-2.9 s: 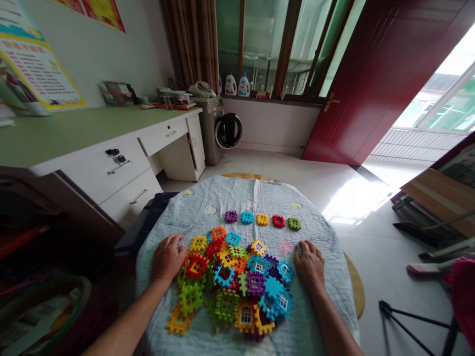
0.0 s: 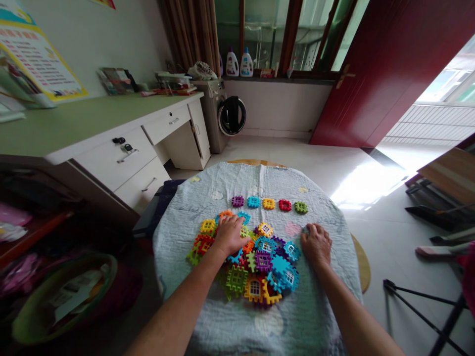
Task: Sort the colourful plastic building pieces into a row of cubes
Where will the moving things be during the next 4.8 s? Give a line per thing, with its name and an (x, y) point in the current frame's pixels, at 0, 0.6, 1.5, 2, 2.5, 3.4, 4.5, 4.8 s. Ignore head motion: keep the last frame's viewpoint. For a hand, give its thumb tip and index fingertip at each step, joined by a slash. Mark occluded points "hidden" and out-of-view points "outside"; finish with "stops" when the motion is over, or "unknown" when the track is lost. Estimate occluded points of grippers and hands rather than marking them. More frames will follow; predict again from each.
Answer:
green square building piece: (245, 232) (230, 238) (232, 238) (231, 231) (235, 232) (239, 237) (258, 223) (263, 220)
left hand: (248, 238)/(245, 222) (235, 248)/(235, 233) (222, 234)/(228, 233) (233, 238)/(234, 225) (238, 241)/(236, 226) (241, 244)/(240, 224) (200, 215)/(199, 212) (199, 216)/(200, 216)
right hand: (306, 233)/(307, 227) (305, 234)/(307, 227) (296, 232)/(303, 221) (296, 231)/(301, 222) (296, 231)/(301, 222) (296, 231)/(301, 222) (240, 253)/(231, 238) (266, 228)/(258, 212)

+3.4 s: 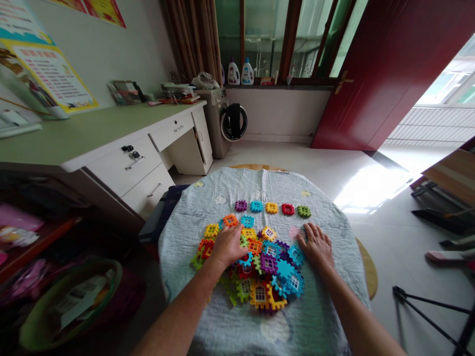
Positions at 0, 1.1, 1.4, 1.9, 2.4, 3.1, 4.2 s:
green square building piece: (243, 241) (262, 227) (267, 224) (304, 209) stops
left hand: (245, 248)/(244, 228) (205, 220)/(203, 217) (203, 221)/(204, 220) (204, 222)/(205, 222) (205, 223)/(205, 222) (204, 224)/(206, 223) (212, 222)/(213, 220)
right hand: (300, 235)/(305, 226) (244, 257)/(235, 242) (270, 232)/(262, 216) (310, 215)/(303, 203) (307, 218)/(300, 203) (310, 229)/(318, 217) (307, 232)/(310, 227)

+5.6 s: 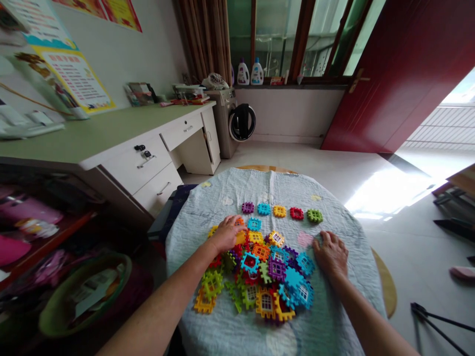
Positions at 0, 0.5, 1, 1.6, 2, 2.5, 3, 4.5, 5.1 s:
orange square building piece: (240, 222) (239, 223) (244, 228) (245, 226) (241, 219) (236, 210) (224, 210) (234, 206) (233, 206)
left hand: (233, 237)/(246, 231) (238, 231)/(238, 227) (245, 241)/(250, 219) (244, 232)/(250, 216) (246, 239)/(252, 216) (239, 216)/(238, 204) (226, 218)/(228, 202) (229, 213)/(235, 206) (229, 213)/(235, 200)

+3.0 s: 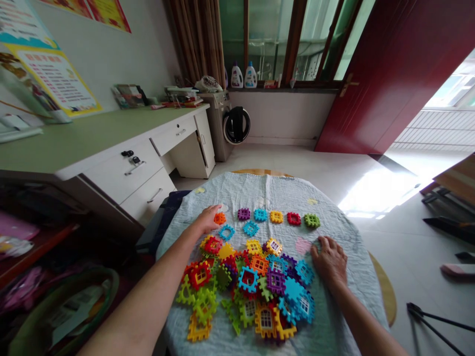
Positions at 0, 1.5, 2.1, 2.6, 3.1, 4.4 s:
orange square building piece: (220, 218) (230, 213) stops
light blue square building piece: (251, 228) (251, 228) (251, 228) (251, 228) (251, 228) (241, 228)
left hand: (221, 226)/(223, 208) (225, 221)/(230, 212) (224, 221)/(230, 206) (206, 233)/(210, 229) (240, 235)/(247, 229) (232, 233)/(232, 219)

